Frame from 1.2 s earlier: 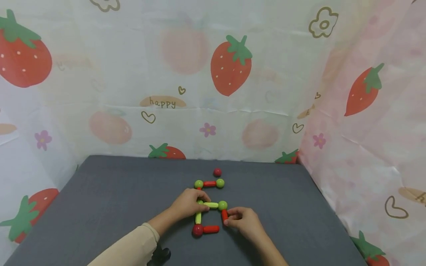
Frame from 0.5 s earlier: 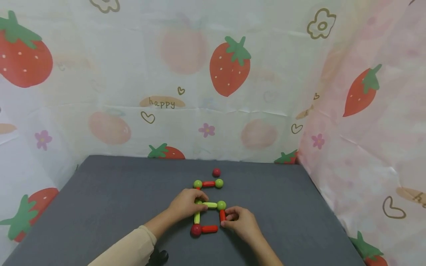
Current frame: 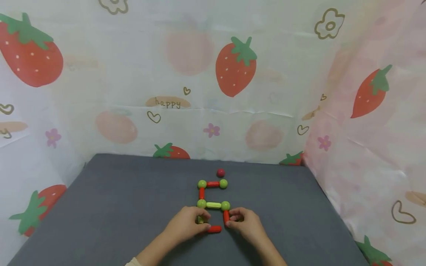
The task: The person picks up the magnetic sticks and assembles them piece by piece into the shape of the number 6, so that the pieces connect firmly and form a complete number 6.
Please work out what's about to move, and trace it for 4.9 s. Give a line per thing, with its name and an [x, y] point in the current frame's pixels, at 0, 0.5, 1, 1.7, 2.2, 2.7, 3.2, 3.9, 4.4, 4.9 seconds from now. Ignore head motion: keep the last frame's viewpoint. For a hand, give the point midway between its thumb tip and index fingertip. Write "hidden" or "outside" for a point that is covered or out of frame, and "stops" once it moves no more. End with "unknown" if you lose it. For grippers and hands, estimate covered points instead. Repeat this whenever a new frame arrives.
dark red magnetic ball: [220, 173] [220, 173] [220, 173] [220, 173] [220, 173] [221, 173] [222, 173] [227, 169] [233, 181] [232, 206]
left hand: [209, 217] [210, 226] stops
right hand: [224, 212] [223, 213] [223, 213] [225, 187] [220, 167] [218, 167] [217, 169] [222, 165] [228, 178] [227, 200]

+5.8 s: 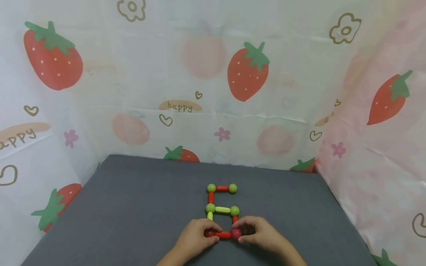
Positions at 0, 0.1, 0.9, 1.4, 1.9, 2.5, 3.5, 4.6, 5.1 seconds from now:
right hand: [231, 226] [231, 227] [231, 228] [234, 222] [234, 216] [232, 218] [230, 221] [234, 207] [235, 205]

